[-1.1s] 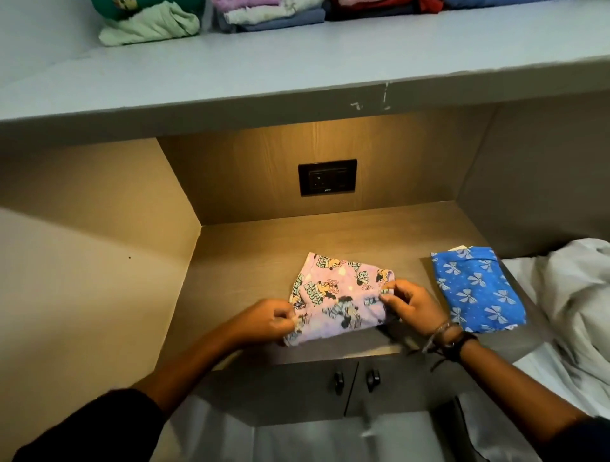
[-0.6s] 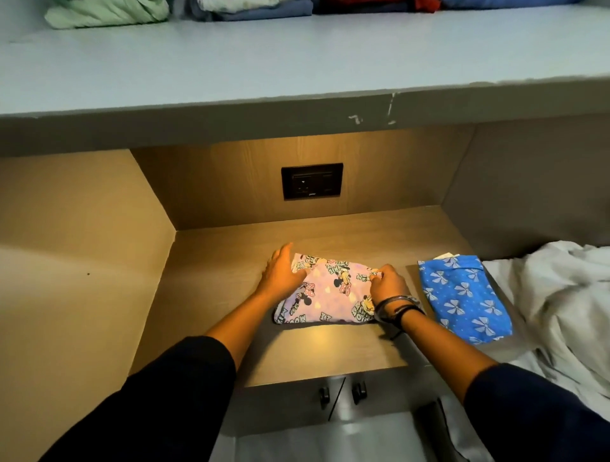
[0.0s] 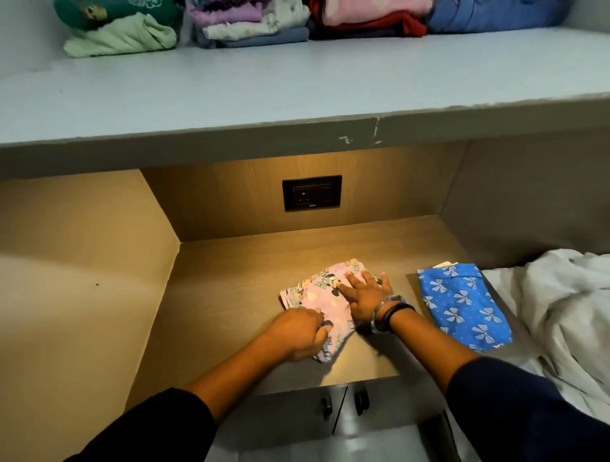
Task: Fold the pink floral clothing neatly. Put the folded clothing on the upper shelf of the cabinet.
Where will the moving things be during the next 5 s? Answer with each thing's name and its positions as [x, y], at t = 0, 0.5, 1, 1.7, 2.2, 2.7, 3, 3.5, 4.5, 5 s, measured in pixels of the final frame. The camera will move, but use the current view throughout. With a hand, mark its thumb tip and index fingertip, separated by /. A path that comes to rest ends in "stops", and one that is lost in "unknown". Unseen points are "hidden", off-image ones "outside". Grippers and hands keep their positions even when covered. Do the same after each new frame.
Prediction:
pink printed clothing: [327, 305] [327, 315] [326, 332] [316, 305] [327, 309] [443, 273] [451, 293] [460, 318] outside outside
blue bow-patterned clothing: [463, 305] [463, 305] [463, 305] [463, 305] [463, 305] [463, 305] [463, 305] [465, 369] outside outside
left hand: [328, 326]/[316, 330] [290, 383]/[316, 343] [306, 364]/[317, 359] [298, 307]/[287, 293] [330, 313]/[324, 316] [453, 285]/[449, 279] [454, 305]/[429, 303] [478, 332]/[471, 333] outside [508, 20]/[404, 25]
right hand: [350, 307]/[338, 283] [334, 377]/[336, 343] [350, 366]/[344, 362] [330, 295]/[340, 290] [326, 312]/[337, 308] [457, 281]/[459, 272] [465, 300]/[475, 290] [471, 334]/[462, 333] outside outside

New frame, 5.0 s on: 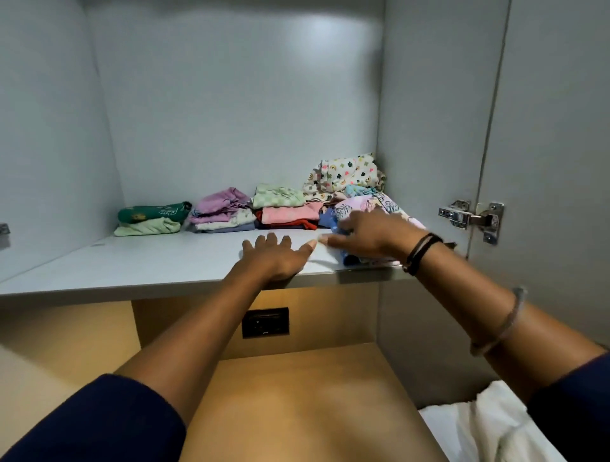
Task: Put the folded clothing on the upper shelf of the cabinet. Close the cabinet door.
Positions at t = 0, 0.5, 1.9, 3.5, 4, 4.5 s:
pink printed clothing: [372, 210] [387, 205] hidden [405, 251] hidden hidden
blue bow-patterned clothing: [351, 255] [361, 224] hidden [389, 298] hidden hidden
wooden cabinet door: [558, 162] [558, 162] [558, 162] [558, 162] [490, 105] [440, 62]
left hand: [314, 240]/[287, 234] [325, 252]/[287, 247] unknown
right hand: [322, 236]/[337, 225] [354, 238]/[359, 220] unknown

